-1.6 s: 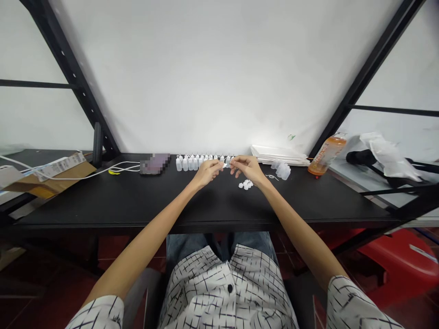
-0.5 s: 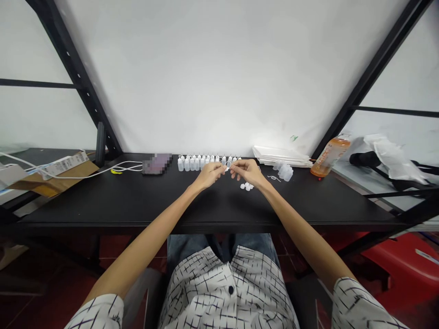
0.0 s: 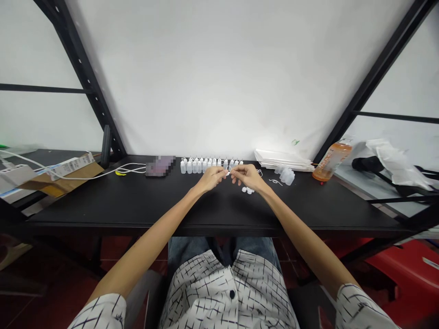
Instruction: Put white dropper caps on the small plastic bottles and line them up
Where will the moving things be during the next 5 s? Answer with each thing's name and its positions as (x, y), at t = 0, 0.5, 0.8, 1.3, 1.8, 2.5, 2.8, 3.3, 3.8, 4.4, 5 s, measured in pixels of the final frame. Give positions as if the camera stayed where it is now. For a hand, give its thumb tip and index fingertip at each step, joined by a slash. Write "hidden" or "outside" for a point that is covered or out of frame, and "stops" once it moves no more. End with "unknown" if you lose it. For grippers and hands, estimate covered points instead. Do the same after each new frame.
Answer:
small translucent plastic bottle: (279, 170) (279, 170) (279, 170) (279, 170) (279, 170) (279, 170) (279, 170) (279, 170) (279, 170) (280, 167) (229, 167)
left hand: (229, 171)/(224, 178) (232, 176)/(227, 181) (232, 180)/(227, 184) (232, 183)/(223, 183) (226, 181)/(220, 183) (227, 181)/(221, 184) (226, 181)/(221, 184) (226, 181)/(220, 184) (225, 181)/(220, 184) (225, 181)/(221, 184) (227, 177)/(223, 172)
right hand: (228, 172)/(230, 175) (233, 166)/(233, 168) (232, 167)/(233, 169) (232, 169)/(232, 171) (235, 159)/(233, 161) (227, 160)/(225, 161) (226, 158)/(225, 160) (268, 151)/(265, 151) (290, 160)/(291, 162) (279, 162)/(279, 163) (231, 162)/(233, 162)

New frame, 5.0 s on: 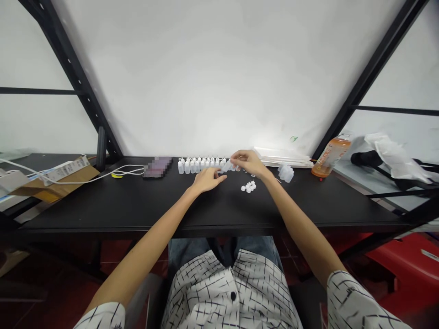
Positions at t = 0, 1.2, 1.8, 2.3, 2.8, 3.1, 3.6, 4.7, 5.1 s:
small translucent plastic bottle: (227, 166) (220, 173) (221, 174) (223, 174) (226, 175) stops
small dropper tip: hidden hidden (255, 173) (249, 166) (231, 170) (231, 171) (230, 172) (230, 175) (230, 176)
left hand: (226, 176)/(222, 171) (225, 176)/(222, 178) (225, 177)/(222, 178) (224, 177)/(227, 177) (229, 179)/(233, 178) (230, 179)/(232, 178) (229, 179)/(231, 180) (230, 181)/(232, 171) (229, 182)/(229, 167)
right hand: (229, 161)/(232, 161) (254, 174)/(258, 177) (254, 174)/(257, 177) (246, 166)/(249, 168) (228, 167)/(230, 170) (229, 168)/(232, 171) (227, 170)/(231, 171) (230, 179)/(228, 175) (229, 177)/(228, 177)

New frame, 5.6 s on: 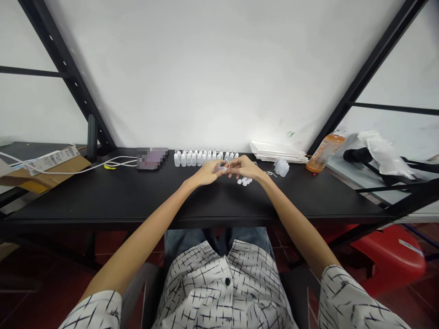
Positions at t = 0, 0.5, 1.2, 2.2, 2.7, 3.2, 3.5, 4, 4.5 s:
left hand: (228, 170)/(229, 166) (223, 172)/(227, 166) (222, 168)/(225, 169) stops
right hand: (225, 173)/(225, 172) (222, 171)/(225, 169) (223, 167)/(224, 165) (224, 166)/(226, 164) (225, 163)/(227, 161) (224, 165)/(224, 163) stops

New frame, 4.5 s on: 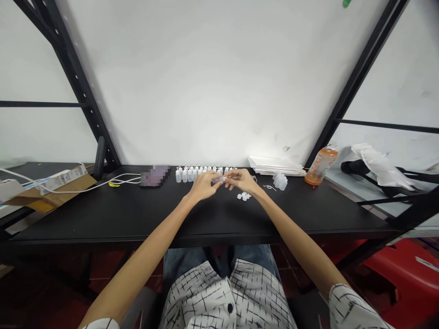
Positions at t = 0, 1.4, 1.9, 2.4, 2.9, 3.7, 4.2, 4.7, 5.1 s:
small translucent plastic bottle: (218, 180) (219, 177) (219, 179) (217, 179) (218, 180) (220, 178) (214, 172) (217, 175) (217, 175)
small dropper tip: (224, 178) (225, 177) (225, 177) (224, 179) (224, 179) (225, 177) (219, 167) (222, 171) hidden
left hand: (222, 182)/(224, 179) (224, 179)/(226, 174) (223, 181)/(226, 176) (223, 183)/(223, 176) (224, 183)/(224, 178) (226, 175)/(223, 183) (215, 164)/(221, 167) (221, 169)/(223, 177) (224, 171)/(221, 176)
right hand: (222, 181)/(223, 179) (223, 180)/(224, 179) (222, 180)/(224, 179) (222, 180)/(223, 179) (223, 181)/(224, 179) (225, 175)/(225, 175) (226, 174)/(227, 176) (223, 176)/(226, 181) (236, 177)/(238, 178)

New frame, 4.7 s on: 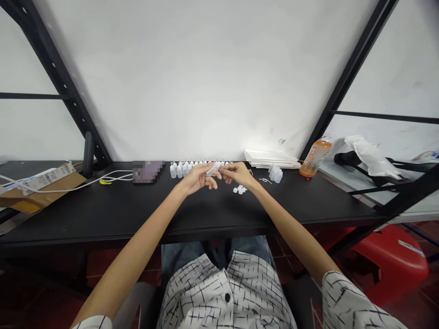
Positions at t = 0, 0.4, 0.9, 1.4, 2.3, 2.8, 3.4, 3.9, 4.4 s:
white dropper cap: hidden (235, 190) (235, 189) (233, 182) (225, 172) (222, 173) stops
left hand: (216, 163)/(218, 171) (219, 165)/(217, 170) (221, 168)/(217, 173) (222, 170)/(217, 173) (224, 175)/(219, 175) stops
right hand: (218, 171)/(221, 176) (232, 172)/(234, 173) (233, 187)/(233, 186) (229, 177)/(233, 179) (225, 166)/(229, 171) (223, 175)/(222, 173) (220, 171)/(227, 182) (221, 175)/(221, 172) (219, 171)/(224, 177)

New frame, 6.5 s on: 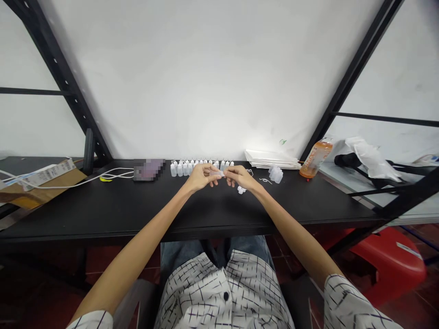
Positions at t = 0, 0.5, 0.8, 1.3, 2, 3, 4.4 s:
left hand: (226, 178)/(220, 174) (227, 178)/(220, 173) (227, 179)/(220, 175) (224, 178)/(220, 169) (220, 173)/(221, 170) (220, 171)/(218, 173) (220, 175)/(218, 179)
right hand: (220, 172)/(226, 179) (221, 175)/(224, 177) (221, 175)/(225, 180) (221, 173)/(226, 178) (228, 163)/(229, 165) (226, 168)/(226, 169) (222, 176)/(224, 172)

